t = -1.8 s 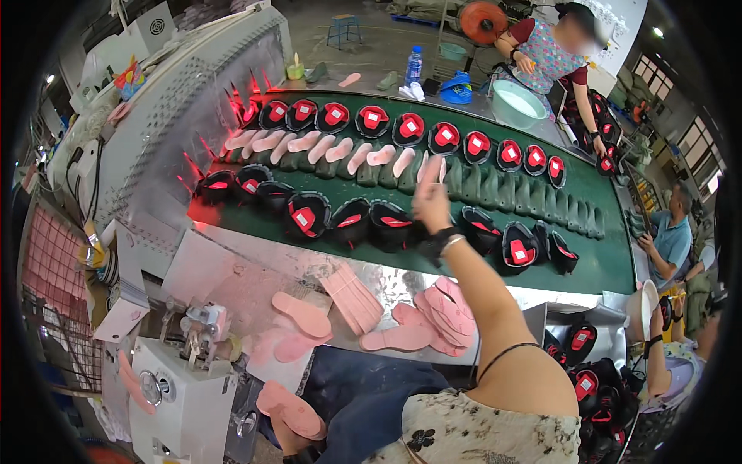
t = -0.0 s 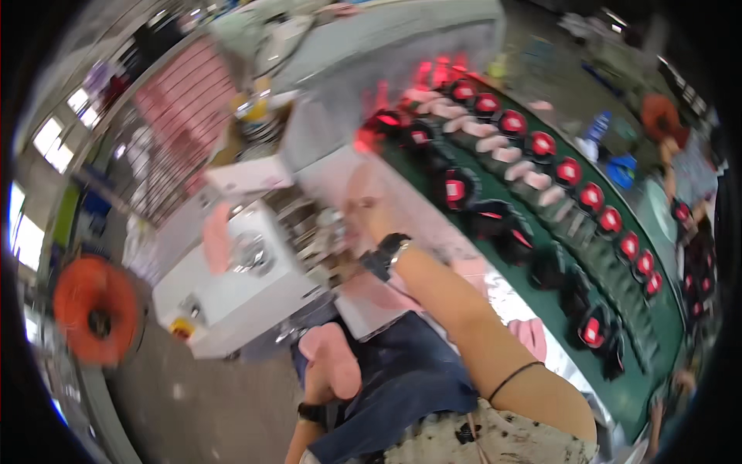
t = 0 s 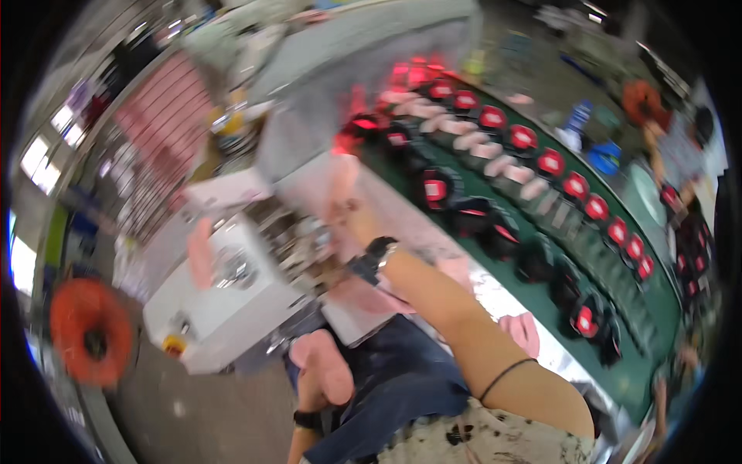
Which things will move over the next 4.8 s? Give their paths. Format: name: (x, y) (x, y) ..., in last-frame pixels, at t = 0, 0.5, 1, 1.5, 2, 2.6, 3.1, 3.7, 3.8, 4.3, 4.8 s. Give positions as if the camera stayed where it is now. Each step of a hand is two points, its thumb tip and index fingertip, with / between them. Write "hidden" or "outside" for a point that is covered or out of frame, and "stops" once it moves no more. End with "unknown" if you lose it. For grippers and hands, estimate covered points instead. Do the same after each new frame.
stack of pink insoles: (323, 365) (334, 358) (348, 352) (328, 378) (338, 377) (343, 360) (349, 357) (345, 378) (350, 380) (337, 379) (340, 370)
pink insole: (343, 183) (581, 233) (574, 226) stops
pink insole: hidden hidden hidden (332, 263) (330, 226) (574, 229) (584, 235) stops
pink insole: hidden hidden hidden hidden hidden hidden hidden (353, 267) (339, 257) (331, 245) (527, 207)
left hand: (311, 354)/(326, 349) (330, 353)/(336, 347) (346, 355)/(349, 347) (313, 366)/(329, 360) (344, 393)/(337, 373) (337, 348)/(348, 346) (345, 349)/(354, 340) (330, 360)/(355, 360) (335, 363)/(358, 362) (320, 364)/(341, 359) (329, 360)/(346, 355)
right hand: (343, 207)/(344, 206) (570, 245)/(574, 242) (398, 306)/(398, 311) (333, 252)/(340, 246) (332, 250)/(333, 236) (561, 242)/(569, 236) (494, 247)/(495, 241) (365, 267)/(367, 260) (351, 253)/(355, 241) (336, 240)/(342, 232) (517, 223)/(520, 222)

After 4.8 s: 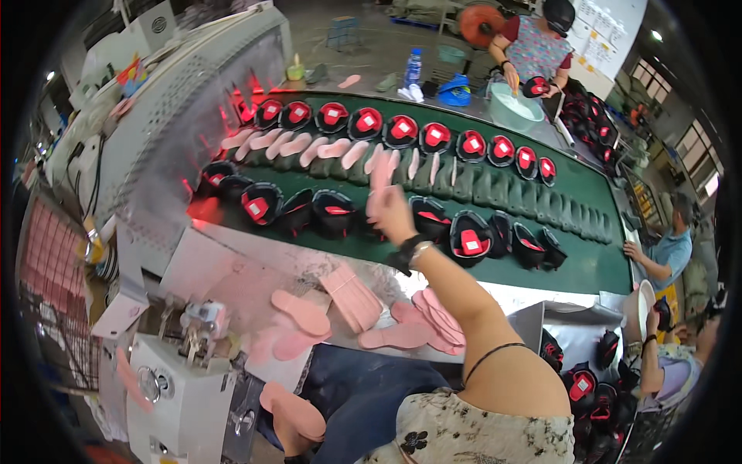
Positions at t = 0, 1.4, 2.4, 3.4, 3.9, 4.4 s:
pink insole: (379, 181) (466, 183) stops
pink insole: hidden (200, 304) (505, 190) (483, 186) stops
pink insole: hidden hidden hidden (270, 339) (214, 308) (240, 234)
left hand: (277, 406)/(291, 395) (279, 412)/(300, 403) (277, 399)/(293, 394) (266, 405)/(287, 392) (272, 413)/(293, 402) (305, 423)/(299, 409)
right hand: (378, 199)/(381, 197) (240, 297)/(243, 283) (492, 203)/(496, 203) (287, 329)/(290, 326) (250, 298)/(246, 281) (247, 250)/(252, 253)

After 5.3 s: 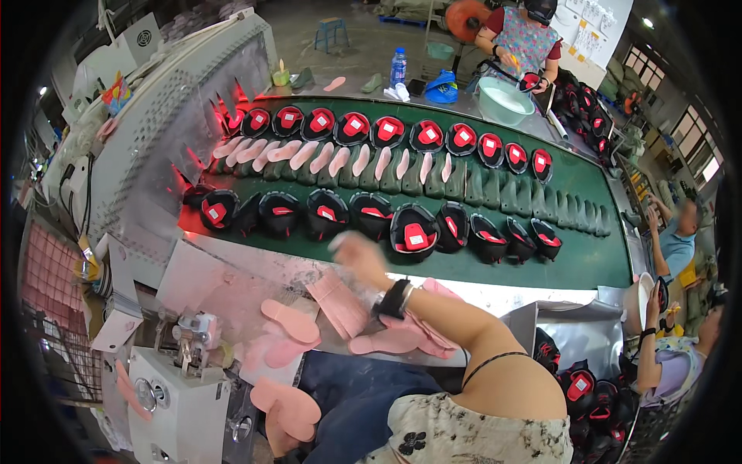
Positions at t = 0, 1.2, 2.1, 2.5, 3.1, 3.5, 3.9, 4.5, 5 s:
stack of pink insoles: (286, 407) (286, 427) (291, 413) (279, 404) (292, 422) (286, 431) (289, 421) (295, 413) (296, 426)
pink insole: hidden (192, 296) (480, 185) (469, 188) stops
pink insole: hidden hidden hidden hidden (220, 313) (206, 302) (337, 201) (489, 192) (489, 192)
left hand: (276, 404)/(287, 394) (268, 428)/(287, 421) (277, 404)/(293, 401) (270, 390)/(274, 381) (269, 414)/(291, 401) (264, 425)/(279, 415) (270, 413)/(285, 406) (289, 410)/(288, 401) (279, 415)/(292, 405)
right hand: (342, 257)/(339, 248) (203, 299)/(210, 299) (465, 197)/(466, 189) (283, 393)/(285, 386) (236, 312)/(231, 294) (215, 301)/(225, 304) (338, 215)/(341, 214) (455, 204)/(454, 194) (275, 365)/(282, 361)

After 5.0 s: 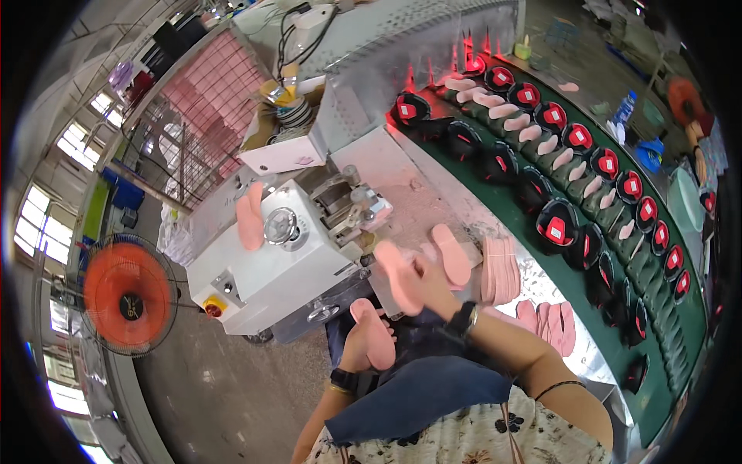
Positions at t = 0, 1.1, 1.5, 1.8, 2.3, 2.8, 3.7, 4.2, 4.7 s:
stack of pink insoles: (373, 334) (368, 337) (373, 328) (391, 328) (378, 334) (374, 347) (384, 331) (395, 334) (378, 354)
pink insole: (398, 276) (488, 168) (643, 272) (642, 259) stops
pink insole: hidden hidden hidden hidden (409, 267) (392, 201) (648, 276) stops
left hand: (369, 316)/(384, 315) (366, 322)/(374, 328) (374, 322)/(380, 322) (395, 315)/(403, 310) (365, 311)/(391, 309) (361, 325)/(386, 325) (381, 316)/(394, 321) (392, 327)/(400, 329) (364, 329)/(393, 335)
right hand: (403, 271)/(408, 271) (488, 176)/(484, 183) (633, 282)/(633, 280) (578, 230)/(580, 224) (416, 269)/(419, 259) (414, 206)/(421, 192) (637, 286)/(640, 285) (496, 272)/(491, 271) (409, 228)/(416, 227)

